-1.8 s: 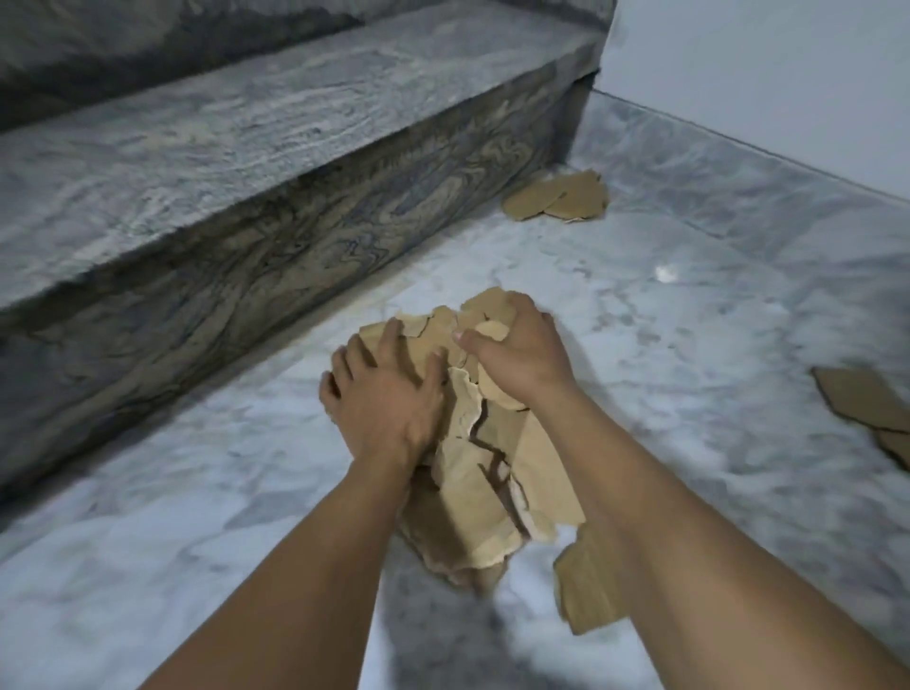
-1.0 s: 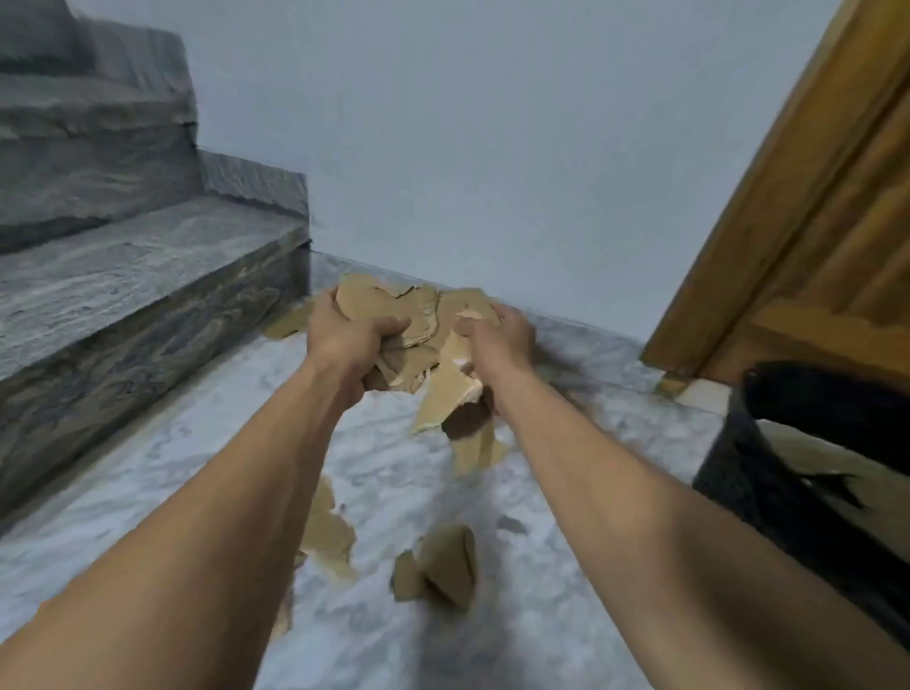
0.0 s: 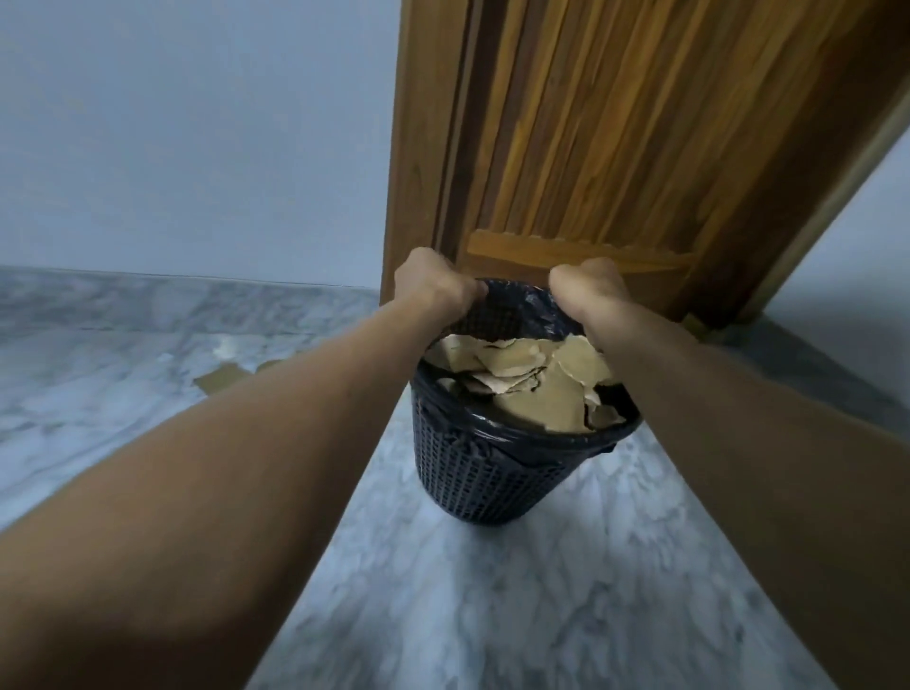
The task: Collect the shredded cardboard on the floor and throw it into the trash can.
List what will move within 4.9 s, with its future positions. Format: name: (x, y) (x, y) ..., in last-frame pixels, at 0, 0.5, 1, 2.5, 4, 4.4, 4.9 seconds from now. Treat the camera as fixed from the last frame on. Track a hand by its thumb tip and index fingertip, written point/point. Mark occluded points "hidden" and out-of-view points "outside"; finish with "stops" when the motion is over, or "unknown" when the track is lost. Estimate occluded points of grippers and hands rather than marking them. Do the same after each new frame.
handful of torn cardboard pieces: outside outside outside (28, 538) outside outside (13, 532)
handful of torn cardboard pieces: (176, 600) (176, 600) (141, 610) (161, 482) (156, 607) (162, 607) (188, 603)
left hand: (483, 275)/(457, 282) (102, 461)/(48, 444) outside (41, 538)/(9, 555) outside outside (21, 529)/outside
right hand: (561, 281)/(560, 284) (223, 403)/(248, 369) (25, 684)/(93, 545) (74, 489)/(140, 465) (56, 620)/(132, 549) (92, 642)/(145, 591) (111, 632)/(177, 586)

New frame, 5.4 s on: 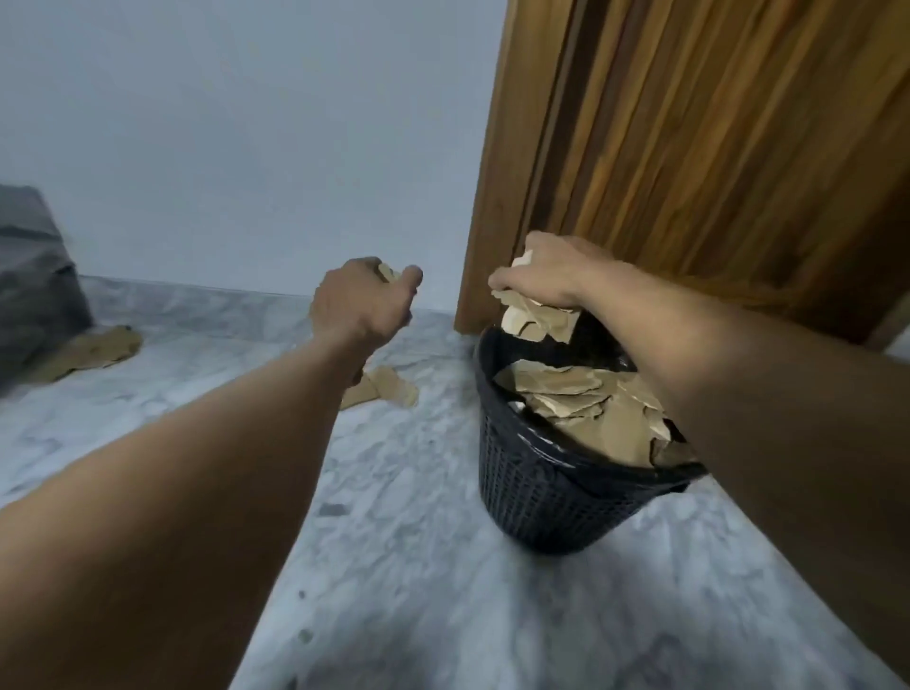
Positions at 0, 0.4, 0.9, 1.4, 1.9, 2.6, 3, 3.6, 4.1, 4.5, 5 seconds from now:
handful of torn cardboard pieces: (384, 273) (549, 368) (549, 368) (549, 368) hidden hidden hidden hidden hidden hidden hidden
handful of torn cardboard pieces: (537, 310) (662, 388) hidden hidden hidden hidden hidden hidden hidden hidden hidden
small bunch of brown cardboard scraps: (85, 351) (85, 351) (85, 351) (85, 351) (85, 351) (119, 352) (194, 395) (236, 432) (341, 284) (532, 248) (558, 377)
small bunch of brown cardboard scraps: (380, 387) (380, 387) (380, 387) (380, 387) (357, 382) (334, 385) (328, 391) (340, 451) (432, 329) (606, 310) (641, 397)
left hand: (410, 274)/(397, 302) (617, 274)/(565, 290) (489, 279)/(460, 276) (281, 329)/(263, 318) (178, 366)/(155, 347) (163, 342)/(152, 331) (234, 392)/(232, 378) (265, 433)/(218, 422) (357, 293)/(324, 270) (563, 260)/(516, 233) (579, 303)/(555, 292)
right hand: (490, 276)/(526, 260) (648, 289)/(648, 304) (522, 245)/(534, 252) (320, 322)/(365, 310) (265, 372)/(312, 351) (263, 371)/(306, 358) (272, 383)/(297, 369) (305, 436)/(334, 425) (398, 290)/(434, 277) (580, 270)/(632, 263) (691, 355)/(701, 342)

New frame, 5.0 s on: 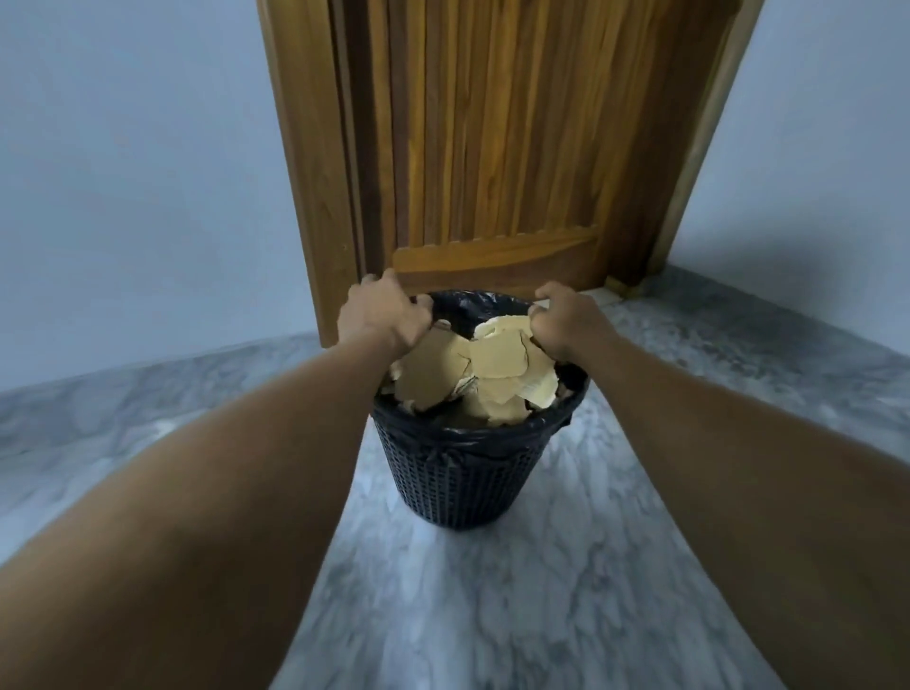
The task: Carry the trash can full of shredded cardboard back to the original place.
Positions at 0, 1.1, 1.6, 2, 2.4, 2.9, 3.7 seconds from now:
black mesh trash can: (472, 413) (766, 84) hidden hidden hidden hidden hidden
left hand: (426, 292)/(401, 287) (600, 91)/(598, 92) unknown
right hand: (534, 309)/(538, 295) outside/(891, 87) unknown

